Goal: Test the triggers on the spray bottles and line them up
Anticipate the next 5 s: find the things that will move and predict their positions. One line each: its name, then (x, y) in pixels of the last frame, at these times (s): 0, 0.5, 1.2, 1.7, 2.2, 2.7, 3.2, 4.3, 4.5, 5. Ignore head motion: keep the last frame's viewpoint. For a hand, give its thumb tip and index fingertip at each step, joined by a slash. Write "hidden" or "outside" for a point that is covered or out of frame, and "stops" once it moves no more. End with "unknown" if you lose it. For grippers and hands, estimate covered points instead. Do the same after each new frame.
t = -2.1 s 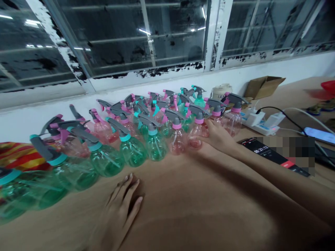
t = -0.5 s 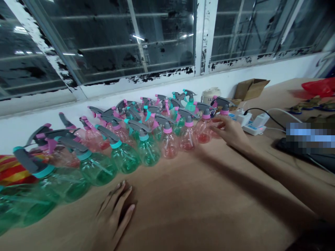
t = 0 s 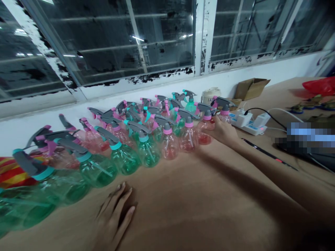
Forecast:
pink spray bottle with grey trigger head: (206, 129) (218, 145) (187, 228) outside (165, 229) (133, 241) (136, 235) (136, 235) (140, 233) (139, 234)
left hand: (126, 209)/(130, 189) (127, 208)/(131, 190) (132, 210)/(132, 192) stops
right hand: (202, 129)/(210, 121) (212, 146)/(222, 137) outside/(186, 197) outside/(151, 180) (162, 199)/(152, 175) (135, 211)/(124, 194) (132, 213)/(133, 205) (134, 207)/(132, 203) (137, 199)/(140, 204) (137, 202)/(134, 204)

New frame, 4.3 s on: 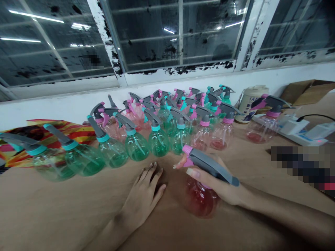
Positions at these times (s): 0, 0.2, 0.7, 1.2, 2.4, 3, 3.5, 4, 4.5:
right hand: (187, 173)/(182, 170) (186, 169)/(186, 174) (186, 171)/(183, 173) (185, 170)/(184, 172) (185, 170)/(187, 173) (185, 172)/(184, 172) (186, 174)/(179, 167) (183, 177)/(186, 177) (186, 177)/(184, 181)

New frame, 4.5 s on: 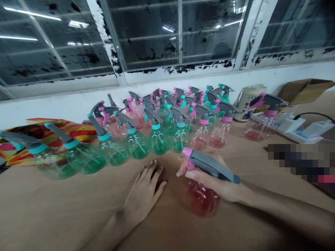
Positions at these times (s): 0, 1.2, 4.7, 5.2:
pink spray bottle with grey trigger head: (203, 190) (221, 185) (245, 127) (245, 127)
pink spray bottle with grey trigger head: (262, 124) (262, 124) (311, 159) (214, 183)
right hand: (186, 173)/(184, 176) (222, 176)/(219, 164) (306, 141)/(297, 138) (205, 172)/(211, 162)

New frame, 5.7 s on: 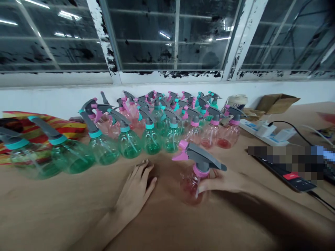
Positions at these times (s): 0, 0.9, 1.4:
right hand: (196, 192)/(187, 165) (179, 174)/(169, 165) (181, 170)/(181, 170)

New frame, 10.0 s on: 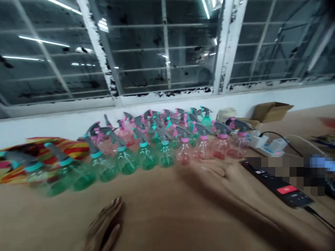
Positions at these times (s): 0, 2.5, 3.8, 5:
green spray bottle with grey trigger head: (44, 179) (68, 238) (157, 190) (158, 187)
left hand: (109, 234)/(114, 209) (99, 244)/(84, 218) (154, 214)/(153, 188) (151, 211)/(151, 190)
right hand: (206, 170)/(199, 165) (119, 232)/(124, 187) (155, 178)/(148, 168) (157, 176)/(157, 180)

